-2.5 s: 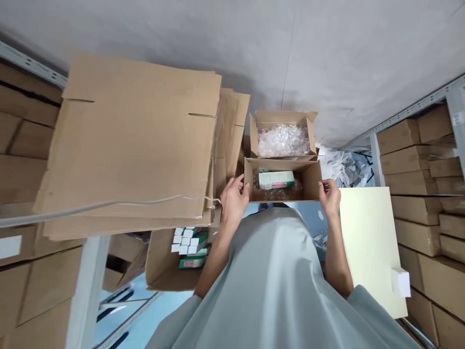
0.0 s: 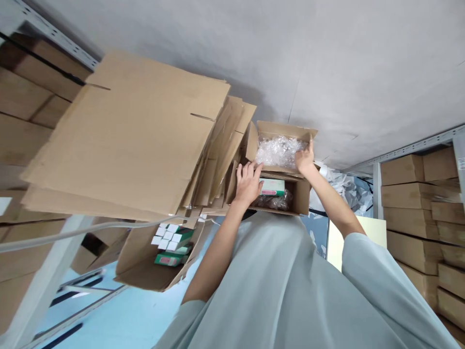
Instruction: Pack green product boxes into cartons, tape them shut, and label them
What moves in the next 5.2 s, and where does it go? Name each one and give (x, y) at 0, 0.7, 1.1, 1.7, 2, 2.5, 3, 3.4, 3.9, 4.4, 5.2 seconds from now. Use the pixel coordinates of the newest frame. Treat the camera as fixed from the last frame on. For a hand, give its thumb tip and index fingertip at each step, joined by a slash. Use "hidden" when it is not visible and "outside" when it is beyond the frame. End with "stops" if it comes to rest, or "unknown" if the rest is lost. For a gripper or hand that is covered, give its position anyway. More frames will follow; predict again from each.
small brown shipping carton: (278, 192) (278, 190) (275, 190) (277, 192) (276, 193) (277, 192) (275, 190) (268, 192) (298, 238) (353, 303) (395, 318)
piece of clear bubble wrap: hidden (306, 159) (276, 196) (276, 186) (276, 186) (276, 186) (276, 186) hidden hidden hidden hidden
piece of clear bubble wrap: hidden hidden hidden hidden (279, 151) (280, 154) (263, 189) hidden hidden hidden hidden
left hand: (261, 181)/(262, 165) (262, 176)/(263, 161) (262, 176)/(262, 161) (261, 179)/(262, 164) (261, 179)/(262, 164) (261, 181)/(261, 166) (235, 179)/(241, 161) (233, 197)/(230, 188) (262, 215)/(260, 217) (334, 255)/(332, 252) (384, 276)/(386, 264)

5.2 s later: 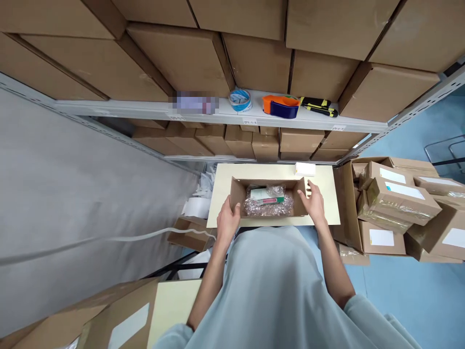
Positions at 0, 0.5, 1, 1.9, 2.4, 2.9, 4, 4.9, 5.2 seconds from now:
small brown shipping carton: (268, 198) (269, 195) (267, 200) (266, 198) (266, 195) (266, 195) (258, 205) (259, 184) (256, 193)
left hand: (237, 204)/(231, 194) (242, 212)/(240, 199) (253, 215)/(250, 205) (249, 199)/(246, 195) (254, 192)/(235, 184) (254, 193)/(235, 186) (244, 210)/(231, 196) (251, 171)/(246, 168) (246, 185)/(241, 175)
right hand: (300, 188)/(305, 181) (290, 171)/(293, 174) (284, 194)/(288, 189) (288, 189)/(292, 194) (281, 184)/(291, 175) (284, 182)/(295, 177) (286, 205)/(298, 201) (285, 169)/(294, 175) (284, 184)/(292, 187)

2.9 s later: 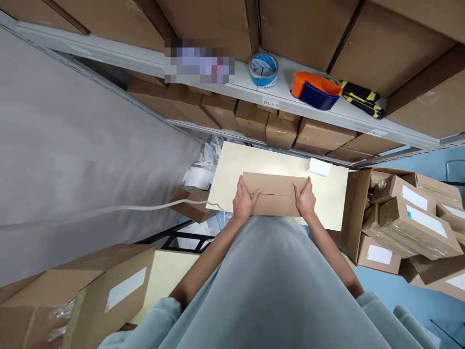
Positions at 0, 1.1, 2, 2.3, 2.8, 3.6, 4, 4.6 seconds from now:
small brown shipping carton: (275, 195) (267, 204) (273, 180) (268, 191) stops
orange and blue tape dispenser: (317, 90) (317, 90) (317, 90) (317, 90) (317, 90) (312, 96) (286, 166) (255, 200)
left hand: (261, 189)/(241, 175) (248, 205)/(235, 186) (262, 163)/(256, 157) (254, 178)/(249, 164) (261, 169)/(255, 147) (282, 137)/(284, 112) (244, 161)/(248, 142) (232, 194)/(245, 178)
right hand: (295, 183)/(308, 177) (293, 209)/(306, 205) (300, 169)/(307, 176) (296, 186)/(303, 188) (293, 162)/(306, 151) (310, 109)/(319, 104) (278, 176)/(282, 173) (248, 209)/(261, 197)

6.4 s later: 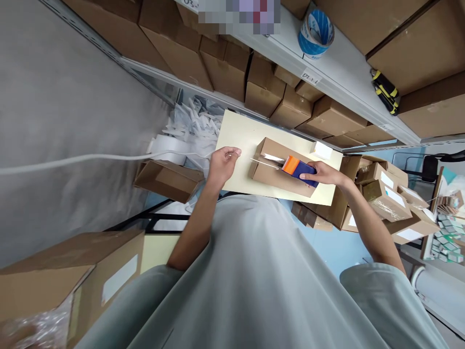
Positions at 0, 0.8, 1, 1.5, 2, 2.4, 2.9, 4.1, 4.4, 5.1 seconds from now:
orange and blue tape dispenser: (300, 171) (293, 169) (293, 170) (296, 171) (329, 179) (340, 187) (330, 185) (329, 190) (347, 159) (354, 72)
left hand: (240, 151)/(239, 153) (252, 158)/(252, 160) (250, 158)/(241, 151) (279, 187)/(269, 153) (292, 177)/(277, 156) (283, 182)/(267, 152) (276, 184)/(266, 152) (295, 189)/(282, 156) (334, 172)/(340, 133) (344, 123)/(343, 65)
right hand: (299, 179)/(305, 178) (289, 178)/(298, 177) (287, 178)/(297, 177) (287, 178)/(297, 179) (325, 186)/(328, 186) (339, 193)/(339, 193) (326, 190)/(331, 191) (327, 192)/(328, 192) (343, 164)/(345, 159) (351, 82)/(356, 76)

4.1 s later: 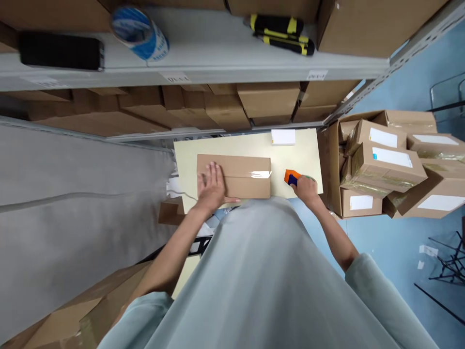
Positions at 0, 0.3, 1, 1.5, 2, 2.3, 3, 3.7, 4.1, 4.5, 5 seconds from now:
orange and blue tape dispenser: (296, 180) (275, 142) (203, 31) (207, 30) stops
left hand: (244, 194)/(218, 165) (263, 164)/(230, 117) (231, 101)/(166, 33) (193, 98)/(103, 32) (105, 127)/outside (139, 138)/(51, 100) (212, 179)/(190, 165) (224, 177)/(195, 161) (199, 167)/(204, 168) (187, 173)/(199, 173) (204, 190)/(211, 180)
right hand: (293, 184)/(298, 182) (266, 151)/(278, 141) (207, 44)/(217, 30) (118, 23)/outside (50, 62)/(24, 50) (63, 68)/(28, 38) (242, 179)/(264, 163) (255, 172)/(267, 159) (257, 169)/(269, 154) (264, 172)/(269, 156) (268, 182)/(272, 163)

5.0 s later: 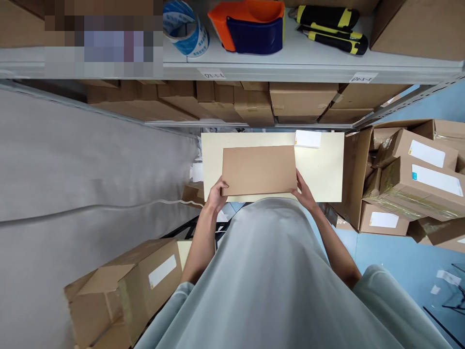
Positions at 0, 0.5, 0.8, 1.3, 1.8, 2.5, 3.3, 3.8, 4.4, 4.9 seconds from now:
white shipping label: hidden hidden (307, 139) (307, 139) (307, 139) (328, 142) (331, 142) (330, 142) (331, 160) (245, 170)
left hand: (226, 186)/(233, 177) (251, 168)/(235, 149) (295, 145)/(290, 130) (291, 148)/(291, 137) (291, 147)/(292, 137) (307, 156)/(314, 139) (309, 160)/(316, 142) (310, 157)/(315, 144) (318, 151)/(319, 144) (241, 184)/(247, 182)
right hand: (288, 187)/(293, 167) (301, 172)/(303, 159) (300, 147)/(299, 143) (296, 143)/(293, 143) (300, 141)/(296, 141) (333, 147)/(329, 154) (340, 146)/(338, 152) unknown

